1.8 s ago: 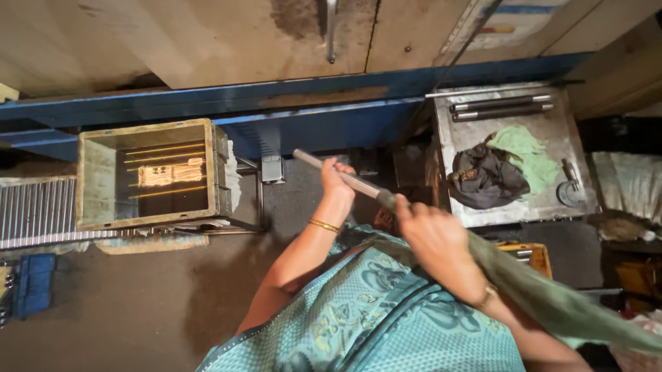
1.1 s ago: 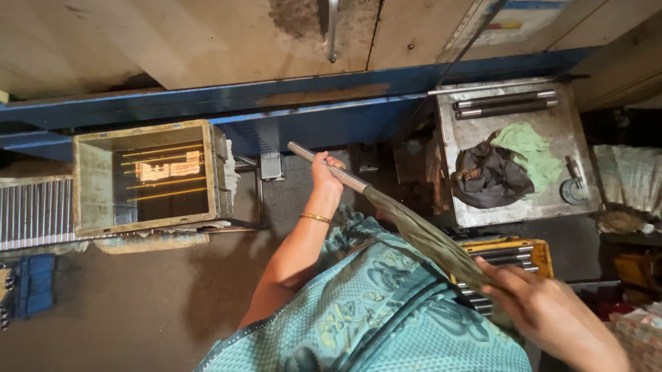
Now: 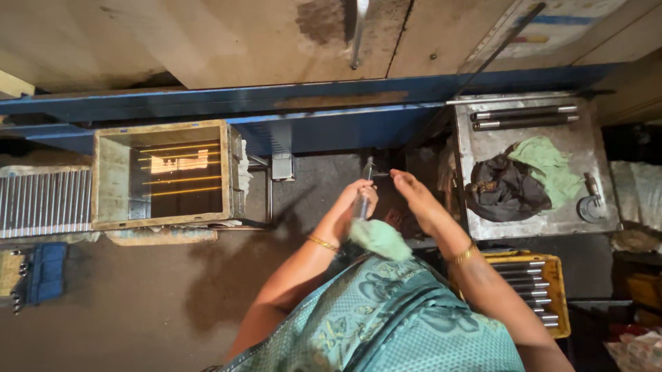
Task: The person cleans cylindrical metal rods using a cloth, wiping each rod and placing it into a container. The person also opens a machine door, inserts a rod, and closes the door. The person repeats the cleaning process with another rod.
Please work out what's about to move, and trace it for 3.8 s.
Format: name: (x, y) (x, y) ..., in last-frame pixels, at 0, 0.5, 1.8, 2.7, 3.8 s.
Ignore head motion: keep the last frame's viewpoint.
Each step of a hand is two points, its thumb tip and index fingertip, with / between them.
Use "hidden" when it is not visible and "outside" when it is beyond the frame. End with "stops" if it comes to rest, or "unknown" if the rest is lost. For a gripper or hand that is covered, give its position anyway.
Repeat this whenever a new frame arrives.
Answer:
shiny hollow steel tube: (364, 196) (346, 220) (328, 176) (337, 174) (341, 176)
thin cleaning rod with green cloth: (379, 238) (319, 289) (567, 291) (487, 268) (408, 233)
left hand: (374, 177)/(371, 182) (351, 211)/(358, 215) (330, 155)/(324, 164) (334, 157)/(333, 165) (340, 156)/(337, 166)
right hand: (396, 174)/(390, 168) (369, 157)/(361, 166) (457, 232)/(445, 206) (404, 230)/(400, 207) (420, 262)/(440, 250)

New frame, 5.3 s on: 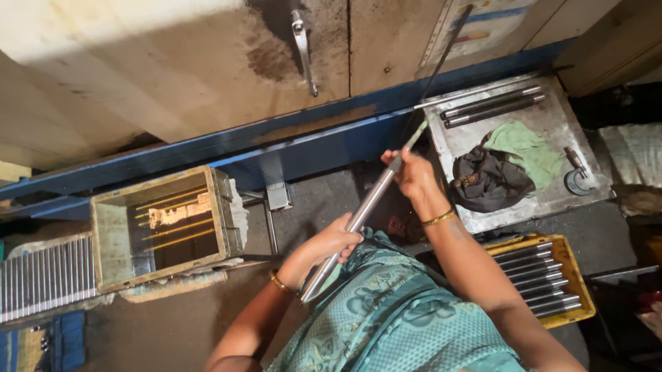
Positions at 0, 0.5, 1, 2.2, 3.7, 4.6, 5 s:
shiny hollow steel tube: (357, 219) (338, 223) (347, 185) (343, 197) (330, 239) (314, 270) (310, 281)
thin cleaning rod with green cloth: (414, 137) (529, 157) hidden (519, 192) (501, 198) stops
left hand: (361, 240)/(360, 229) (344, 237)/(342, 221) (359, 187)/(353, 184) (356, 193)/(350, 193) (340, 235)/(334, 238) (329, 261)/(317, 263) (335, 271)/(323, 259)
right hand: (406, 140)/(397, 148) outside unknown

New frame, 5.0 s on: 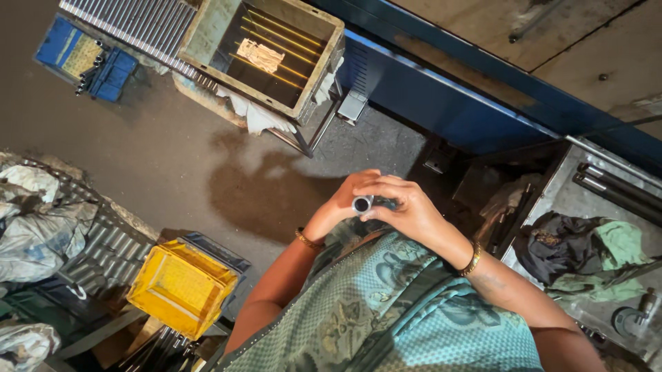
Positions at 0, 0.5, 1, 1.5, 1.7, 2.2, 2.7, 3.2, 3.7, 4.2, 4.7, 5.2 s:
shiny hollow steel tube: (362, 203) (352, 189) (347, 186) (321, 196) (316, 196) (313, 203) (322, 206) (331, 212) (340, 204) (322, 199) (313, 196) (317, 191)
left hand: (381, 212)/(378, 194) (370, 195)/(373, 180) (362, 193)/(354, 182) (338, 207)/(333, 194) (330, 208)/(322, 200) (328, 217)/(320, 210) (331, 223)/(327, 214) (330, 231)/(328, 221) (357, 221)/(355, 204) (345, 212)/(339, 201) (335, 210)/(326, 200) (338, 208)/(332, 196)
right hand: (364, 217)/(358, 192) (354, 198)/(350, 178) (354, 192)/(356, 173) (355, 205)/(355, 191) (355, 207)/(352, 194) (355, 207)/(353, 198) (358, 212)/(353, 200) (355, 222)/(345, 200) (363, 212)/(357, 194) (382, 200)/(371, 183) (396, 210)/(373, 204) (384, 214)/(362, 205)

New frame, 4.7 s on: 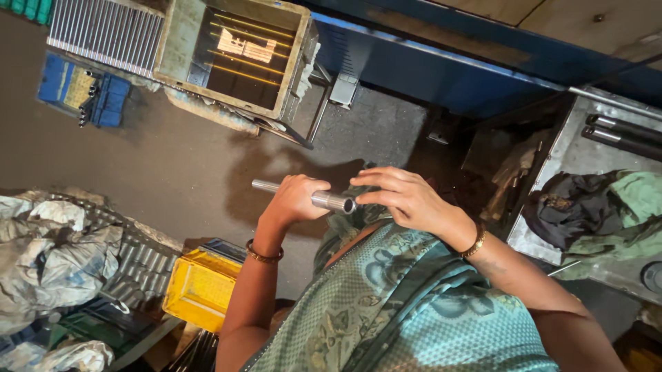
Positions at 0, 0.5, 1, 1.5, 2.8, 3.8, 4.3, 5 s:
shiny hollow steel tube: (308, 195) (311, 190) (312, 186) (320, 185) (322, 194) (335, 189) (343, 186) (349, 189)
left hand: (332, 206)/(321, 198) (335, 204)/(327, 193) (336, 193)/(326, 189) (348, 189)/(330, 189) (346, 200)/(336, 194) (351, 198)/(346, 191) (366, 187)/(348, 189) (374, 188)/(359, 190)
right hand: (388, 200)/(361, 199) (376, 206)/(352, 201) (396, 199)/(381, 200) (390, 194)/(383, 192) (391, 201)/(393, 193) (391, 201)/(392, 194) (393, 202)/(394, 195) (409, 186)/(414, 180)

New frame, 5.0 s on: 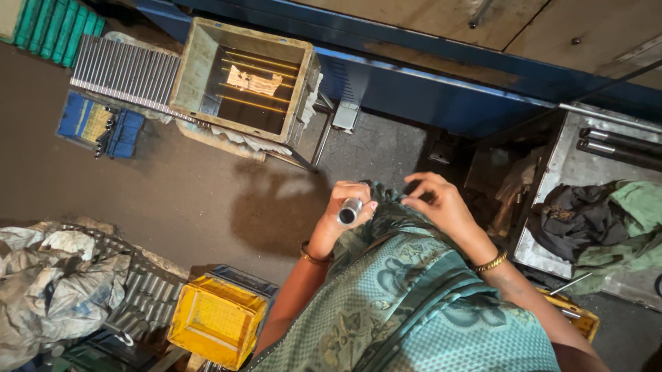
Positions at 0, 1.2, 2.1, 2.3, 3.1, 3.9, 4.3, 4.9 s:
shiny hollow steel tube: (352, 206) (379, 193) (371, 206) (371, 206) (366, 208) (312, 191) (317, 192) (302, 198)
left hand: (376, 204)/(361, 207) (366, 159)/(372, 163) (368, 175)/(371, 181) (369, 177)/(373, 187) (353, 194)/(367, 187) (286, 159)/(293, 165) (288, 163)/(293, 168) (277, 176)/(283, 187)
right hand: (410, 202)/(415, 197) (392, 227)/(385, 216) (367, 221)/(361, 199) (366, 222)/(360, 200) (376, 239)/(346, 232) (341, 222)/(319, 211) (345, 221)/(324, 209) (338, 217)/(314, 207)

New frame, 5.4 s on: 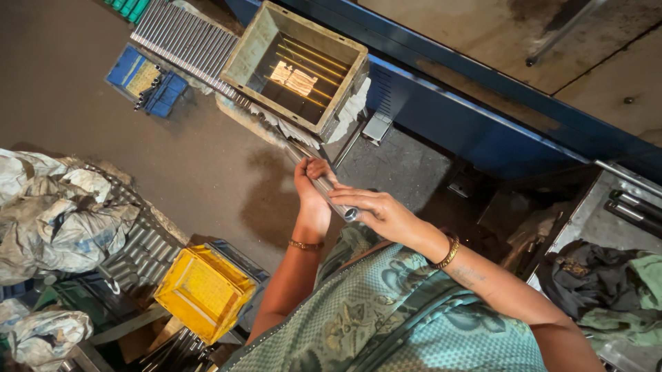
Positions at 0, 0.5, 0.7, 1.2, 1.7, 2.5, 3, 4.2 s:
shiny hollow steel tube: (325, 187) (318, 179) (319, 177) (325, 179) (342, 185) (360, 195) (364, 199) (378, 190)
left hand: (305, 157)/(308, 165) (301, 150)/(302, 157) (303, 148)/(304, 156) (308, 148)/(308, 157) (330, 161)/(340, 169) (356, 190)/(372, 175) (363, 179)/(380, 177) (375, 170)/(397, 177)
right hand: (358, 217)/(334, 201) (350, 209)/(331, 193) (351, 208)/(334, 191) (354, 207)/(340, 187) (356, 209)/(347, 190) (355, 213)/(348, 190) (358, 218)/(355, 202) (379, 210)/(375, 194)

